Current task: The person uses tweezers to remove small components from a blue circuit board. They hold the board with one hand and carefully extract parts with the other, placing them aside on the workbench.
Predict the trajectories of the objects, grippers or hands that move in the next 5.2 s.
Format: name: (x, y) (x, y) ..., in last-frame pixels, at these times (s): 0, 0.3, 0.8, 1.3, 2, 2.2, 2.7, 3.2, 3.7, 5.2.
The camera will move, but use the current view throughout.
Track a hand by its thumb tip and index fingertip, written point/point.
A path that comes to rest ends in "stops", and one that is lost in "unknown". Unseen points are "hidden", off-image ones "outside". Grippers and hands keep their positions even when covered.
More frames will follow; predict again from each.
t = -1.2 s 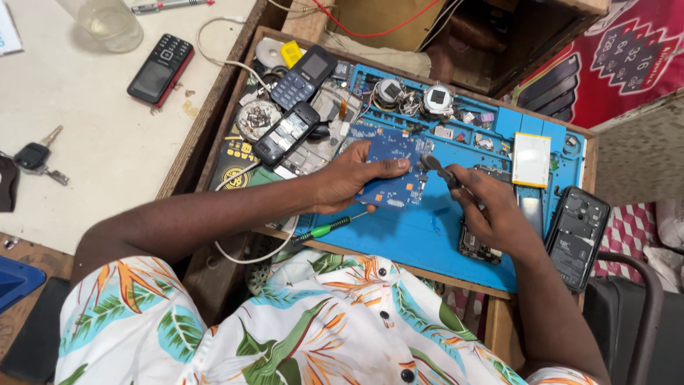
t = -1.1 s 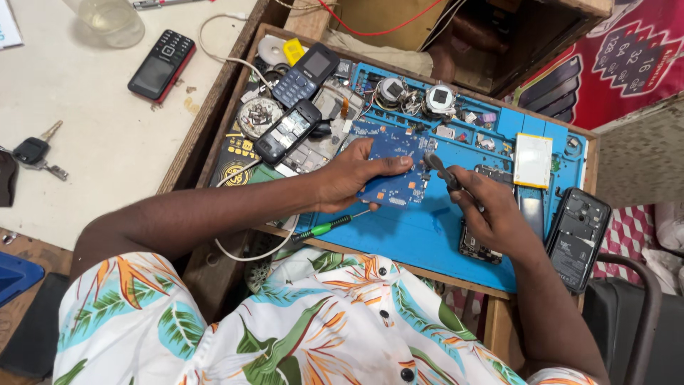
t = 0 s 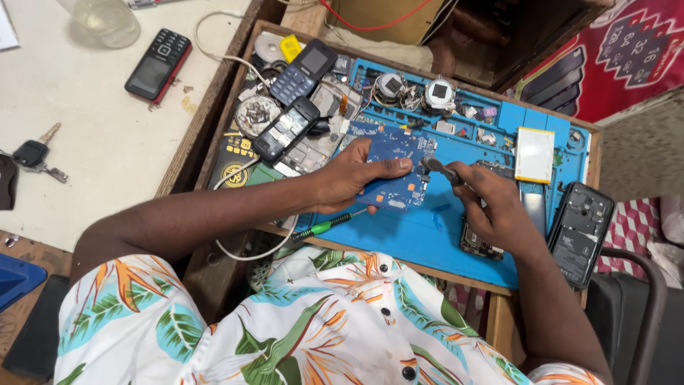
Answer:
blue circuit board: (394, 167) (391, 165) (392, 165) (391, 168) (390, 163) (390, 162) (393, 157) (390, 157) (390, 156) (394, 197)
gray toothbrush: (460, 183) (456, 182) (455, 185) (457, 184) (457, 182) (455, 181) (456, 178) (452, 177) (449, 174) (465, 187)
left hand: (405, 162)/(407, 175) (403, 161)/(404, 170) (403, 160)/(404, 171) (404, 165)/(407, 174) (401, 160)/(402, 168) (402, 160)/(402, 166) (403, 155)/(403, 160) (404, 153)/(404, 162) (401, 149)/(405, 159) (388, 188)/(390, 210)
right hand: (462, 192)/(452, 165) (458, 192)/(450, 164) (454, 196)/(445, 167) (459, 193)/(447, 166) (460, 194)/(450, 165) (458, 192)/(450, 164) (457, 190)/(450, 160) (454, 189)/(447, 158) (452, 189)/(442, 159) (478, 209)/(448, 185)

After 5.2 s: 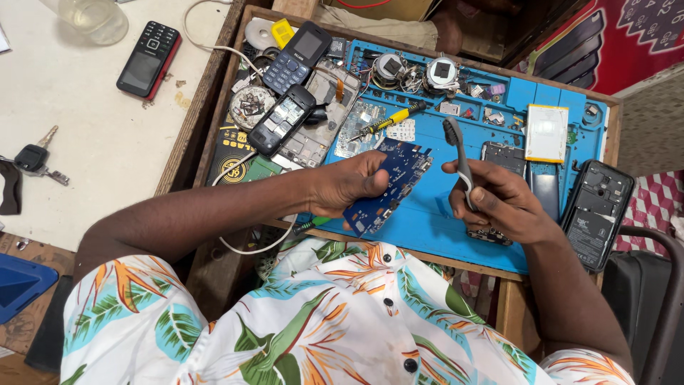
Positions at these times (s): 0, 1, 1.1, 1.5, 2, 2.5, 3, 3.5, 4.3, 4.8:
blue circuit board: (389, 185) (392, 156) (392, 154) (389, 149) (388, 152) (385, 151) (386, 153) (387, 154) (388, 158) (388, 160)
gray toothbrush: (464, 171) (446, 186) (445, 186) (445, 185) (444, 182) (443, 183) (443, 184) stops
left hand: (381, 175)/(387, 198) (398, 147)/(403, 164) (396, 143)/(405, 163) (392, 136)/(400, 158) (392, 139)/(400, 156) (393, 139)/(394, 160) (393, 140)/(394, 161) (397, 145)/(396, 166) (399, 150)/(399, 170) (399, 151)/(397, 169)
right hand: (478, 193)/(447, 170) (454, 199)/(436, 169) (452, 201)/(435, 171) (452, 201)/(437, 170) (449, 198)/(436, 167) (445, 198)/(434, 168) (443, 199)/(433, 168) (444, 198)/(435, 169) stops

